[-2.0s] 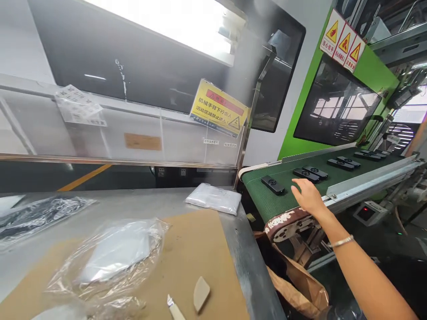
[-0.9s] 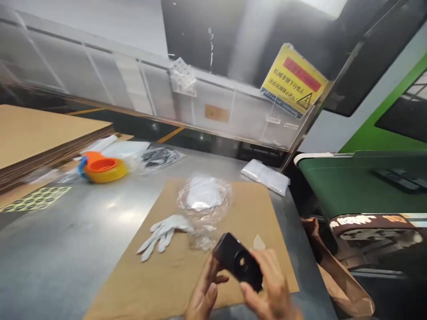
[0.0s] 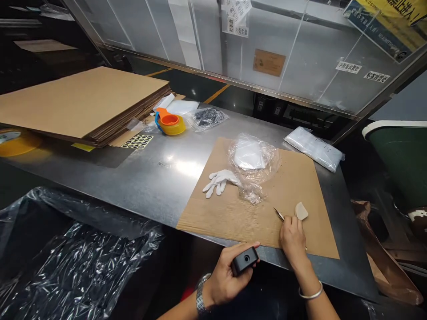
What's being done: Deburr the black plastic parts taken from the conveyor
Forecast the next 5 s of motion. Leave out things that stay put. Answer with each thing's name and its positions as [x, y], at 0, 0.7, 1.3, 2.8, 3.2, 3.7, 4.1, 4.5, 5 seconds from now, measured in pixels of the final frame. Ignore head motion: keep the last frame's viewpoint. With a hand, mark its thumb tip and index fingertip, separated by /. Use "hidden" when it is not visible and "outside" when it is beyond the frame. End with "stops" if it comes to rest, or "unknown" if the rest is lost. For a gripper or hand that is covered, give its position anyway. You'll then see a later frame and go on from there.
black plastic housing: [245, 260] [251, 273] [251, 268] [240, 276] [234, 266] [240, 261] [249, 278] [251, 278] [255, 271]
beige wedge-shaped pad: [302, 211] [274, 249] [263, 259] [244, 294] [257, 281] [272, 223] stops
cream utility knife: [286, 223] [291, 231] stops
left hand: [254, 271]/[261, 245] [253, 280]/[263, 264] [254, 290]/[265, 263] [239, 235]/[249, 243] [234, 235]/[240, 239] [252, 275]/[238, 234] [259, 296]/[253, 247] [261, 291]/[255, 246] [256, 286]/[258, 256]
right hand: [287, 224]/[283, 223] [281, 248]/[275, 228] [267, 277]/[262, 247] [251, 313]/[239, 288] [266, 291]/[260, 276] [269, 238]/[268, 225] [261, 281]/[253, 269] [263, 283]/[263, 281] [270, 263]/[272, 253]

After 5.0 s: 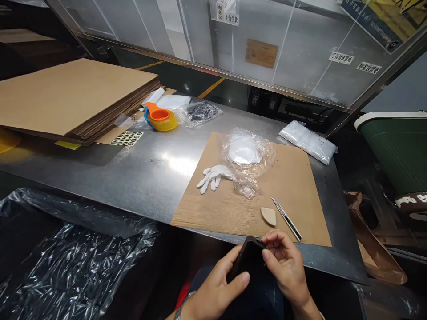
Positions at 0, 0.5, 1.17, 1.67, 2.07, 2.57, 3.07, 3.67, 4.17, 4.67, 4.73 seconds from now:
black plastic housing: [248, 260] [232, 253] [217, 237] [212, 237] [209, 237] [206, 237] [205, 238] [203, 240] [200, 239] [207, 242] [207, 242]
cream utility knife: [286, 219] [289, 213] [237, 278] [228, 285] [226, 286] [224, 285] [224, 286] [223, 289] [242, 271] stops
left hand: [250, 274]/[252, 246] [228, 232]/[245, 246] [208, 222]/[227, 226] [200, 222]/[221, 224] [197, 224]/[219, 223] [193, 226]/[217, 228] [191, 227]/[215, 224] [187, 231]/[211, 226] [183, 231]/[208, 224] [194, 227]/[215, 227] [194, 227]/[216, 228]
right hand: [263, 252]/[265, 242] [288, 214]/[288, 214] [238, 287]/[228, 278] [229, 290]/[234, 319] [226, 285]/[230, 317] [222, 284]/[229, 316] [221, 288]/[229, 317] [220, 291]/[227, 318] [235, 278]/[237, 292] [246, 276]/[243, 258] [245, 276]/[242, 258]

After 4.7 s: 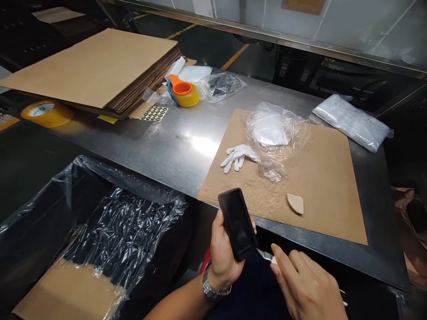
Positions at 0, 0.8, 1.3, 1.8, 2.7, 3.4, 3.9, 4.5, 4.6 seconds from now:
black plastic housing: [238, 224] [239, 223] [240, 223] [244, 225] [245, 221] [246, 221] [261, 236] [267, 261] [267, 263]
cream utility knife: [275, 260] [273, 260] [275, 259] [271, 257] [278, 271] [284, 251] [265, 262] [288, 231] [291, 231]
left hand: [224, 207]/[246, 211] [227, 207]/[247, 211] [230, 205]/[248, 211] [235, 206]/[253, 213] [234, 204]/[254, 215] [235, 208]/[250, 215] [255, 219]/[267, 234] [262, 233]/[275, 247] [264, 234]/[277, 252]
right hand: [278, 266]/[273, 245] [275, 267]/[271, 248] [279, 263]/[273, 243] [275, 260]/[281, 275] [270, 256]/[263, 272] [267, 248]/[271, 263] [252, 268]/[262, 275] [274, 232]/[272, 218] [276, 229]/[271, 230]

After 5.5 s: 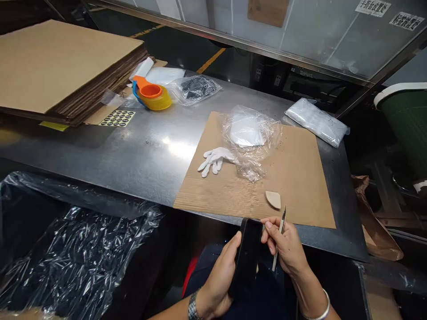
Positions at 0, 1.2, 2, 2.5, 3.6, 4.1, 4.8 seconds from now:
black plastic housing: [247, 258] [243, 249] [256, 231] [238, 240] [238, 267] stops
cream utility knife: [279, 238] [279, 244] [296, 249] [285, 269] [263, 254] [264, 252] [266, 245]
left hand: [243, 231]/[259, 239] [239, 226]/[256, 240] [229, 215]/[241, 213] [236, 230]/[230, 208] [240, 253]/[238, 224] [240, 250]/[238, 224] [241, 250]/[238, 224]
right hand: [266, 222]/[261, 224] [266, 230]/[262, 237] [275, 239]/[274, 230] [278, 286]/[263, 245] [262, 257]/[258, 246] [263, 253]/[259, 243] [266, 248]/[261, 236]

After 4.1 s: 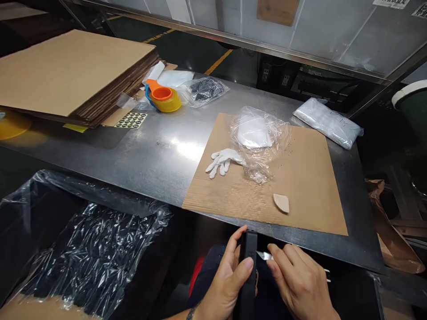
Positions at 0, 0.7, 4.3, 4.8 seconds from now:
black plastic housing: [248, 271] [247, 274] [251, 285] [251, 285]
cream utility knife: [274, 259] [275, 251] [278, 251] [279, 251]
left hand: [250, 256]/[246, 227] [250, 255]/[247, 228] [256, 272]/[253, 238] unknown
right hand: [273, 260]/[268, 248] [276, 254]/[271, 241] [264, 270]/[265, 258] [265, 266]/[267, 261]

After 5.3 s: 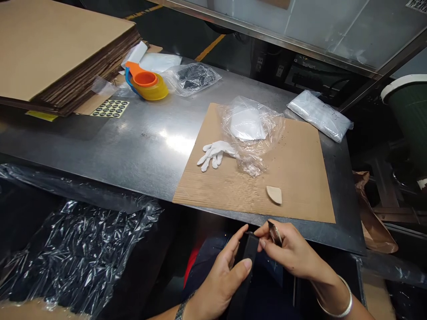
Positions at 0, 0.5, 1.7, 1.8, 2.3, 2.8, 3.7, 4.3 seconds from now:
black plastic housing: [244, 271] [237, 247] [243, 219] [249, 220] [247, 220] [239, 213] [232, 219] [229, 217]
cream utility knife: [275, 235] [291, 187] [307, 175] stops
left hand: [250, 259]/[247, 226] [243, 237]/[230, 211] [221, 216]/[217, 205] [225, 222]/[226, 209] [233, 232]/[236, 218] [225, 232]/[228, 215] [220, 250]/[222, 219] [214, 243]/[207, 239]
right hand: [261, 243]/[257, 245] [287, 187]/[284, 184] [268, 226]/[258, 215] [276, 222]/[265, 212] [277, 210]/[263, 201] [263, 197]/[252, 192] [253, 193]/[239, 190] [251, 191]/[237, 188]

